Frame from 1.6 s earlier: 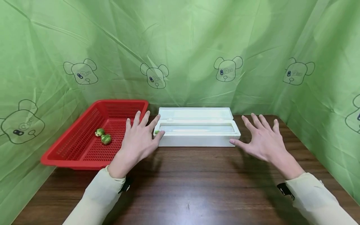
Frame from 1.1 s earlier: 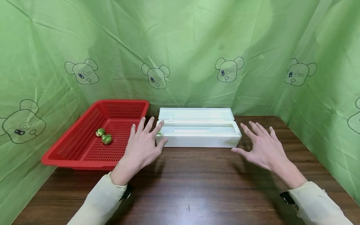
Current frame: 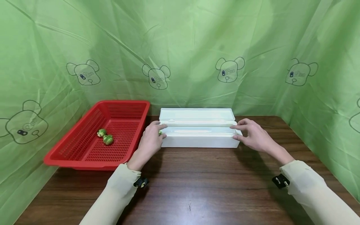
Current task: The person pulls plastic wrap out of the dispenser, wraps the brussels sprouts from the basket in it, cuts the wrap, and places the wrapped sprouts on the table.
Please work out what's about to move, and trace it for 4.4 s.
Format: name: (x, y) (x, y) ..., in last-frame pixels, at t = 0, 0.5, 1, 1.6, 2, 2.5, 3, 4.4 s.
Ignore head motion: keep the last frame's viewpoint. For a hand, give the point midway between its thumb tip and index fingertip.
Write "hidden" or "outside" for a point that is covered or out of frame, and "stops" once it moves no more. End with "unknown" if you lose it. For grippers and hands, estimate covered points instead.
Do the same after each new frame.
clear plastic wrap sheet: (199, 131) (199, 132) (199, 131) (199, 129) (199, 129) (199, 129) (200, 128) (200, 124)
left hand: (165, 131) (165, 134) (165, 133) (165, 125) (166, 124) (167, 124) (167, 124) (165, 116)
right hand: (232, 133) (233, 135) (233, 132) (233, 126) (231, 128) (232, 128) (232, 126) (235, 118)

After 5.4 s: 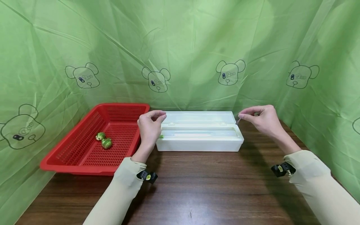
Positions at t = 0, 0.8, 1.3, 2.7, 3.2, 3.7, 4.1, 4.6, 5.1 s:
clear plastic wrap sheet: (201, 124) (201, 123) (201, 121) (202, 116) (203, 114) (203, 114) (204, 117) (205, 128) (206, 142)
left hand: (164, 113) (163, 110) (162, 107) (160, 98) (158, 94) (157, 94) (156, 101) (153, 121) (154, 146)
right hand: (240, 115) (243, 111) (246, 109) (254, 100) (256, 98) (261, 99) (265, 107) (271, 126) (273, 151)

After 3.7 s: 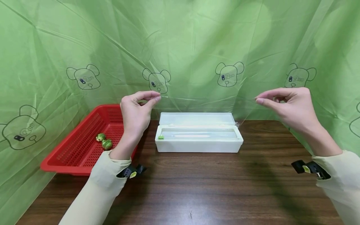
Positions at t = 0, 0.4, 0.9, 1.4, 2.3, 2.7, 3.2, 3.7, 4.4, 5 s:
clear plastic wrap sheet: (203, 115) (204, 118) (205, 128) (206, 142) (203, 166) (202, 168) (201, 170) stops
left hand: (158, 95) (157, 102) (154, 121) (155, 146) (160, 189) (160, 200) (162, 203) (163, 202) (162, 181) (162, 183)
right hand: (260, 100) (264, 108) (270, 126) (272, 151) (259, 191) (254, 196) (248, 199) (246, 199) (239, 182) (239, 179)

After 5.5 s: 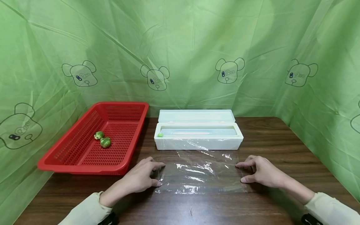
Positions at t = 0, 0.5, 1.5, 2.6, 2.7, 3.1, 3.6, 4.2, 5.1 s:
green brussels sprout: (105, 142) (105, 142) (105, 142) (105, 142) (105, 142) (105, 142) (105, 142) (106, 142) (121, 138)
left hand: (161, 177) (162, 177) (162, 175) (128, 120) (123, 116) (113, 119) (109, 129) (106, 140) (119, 137)

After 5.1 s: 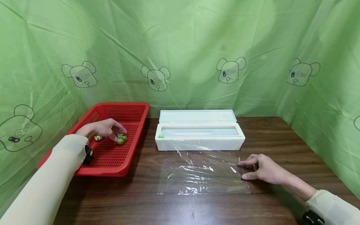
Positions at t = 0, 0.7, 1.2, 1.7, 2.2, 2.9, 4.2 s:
green brussels sprout: (121, 139) (124, 138) (124, 137) (125, 132) (128, 128) (141, 125) (177, 155)
left hand: (120, 138) (122, 139) (122, 137) (123, 132) (126, 128) (140, 125) (176, 158)

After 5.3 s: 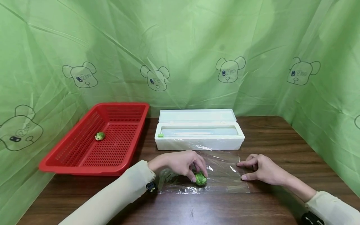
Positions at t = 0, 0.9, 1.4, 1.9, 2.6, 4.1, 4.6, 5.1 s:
left hand: (200, 182) (201, 180) (198, 177) (159, 199) (157, 190) (174, 183) (201, 189) (201, 179)
right hand: (239, 173) (239, 180) (239, 195) (242, 195) (243, 189) (236, 174) stops

